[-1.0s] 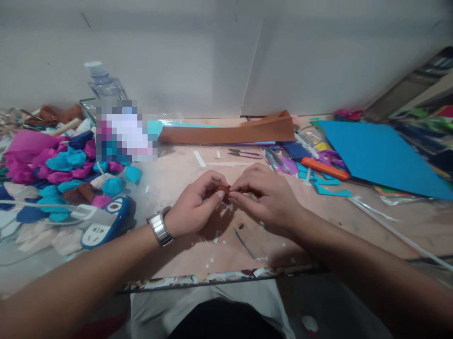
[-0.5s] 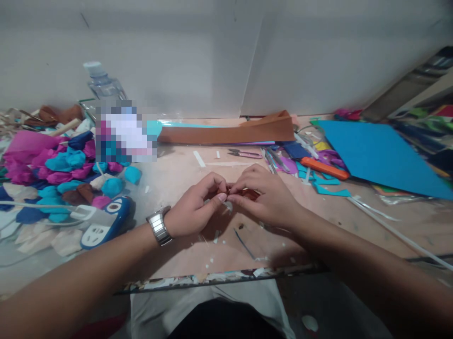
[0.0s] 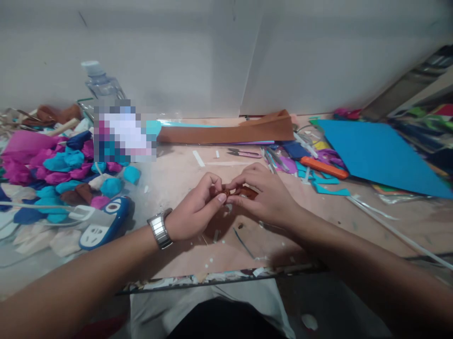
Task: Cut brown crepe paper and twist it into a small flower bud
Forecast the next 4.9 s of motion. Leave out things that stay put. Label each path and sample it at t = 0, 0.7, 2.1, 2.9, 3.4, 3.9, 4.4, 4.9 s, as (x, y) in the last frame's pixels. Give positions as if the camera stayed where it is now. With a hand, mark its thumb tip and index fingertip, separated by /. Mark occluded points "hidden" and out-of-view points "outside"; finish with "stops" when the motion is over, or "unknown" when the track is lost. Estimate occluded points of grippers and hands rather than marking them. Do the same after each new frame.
left hand: (226, 194)/(221, 195) (229, 198)/(224, 179) (225, 188)/(220, 177) (223, 186)/(220, 180) stops
right hand: (226, 199)/(230, 191) (227, 201)/(219, 193) (231, 188)/(233, 183) (230, 194)/(230, 188) (229, 195)/(230, 190) (228, 196)/(229, 190) (228, 192)/(229, 188) (230, 189)/(231, 185)

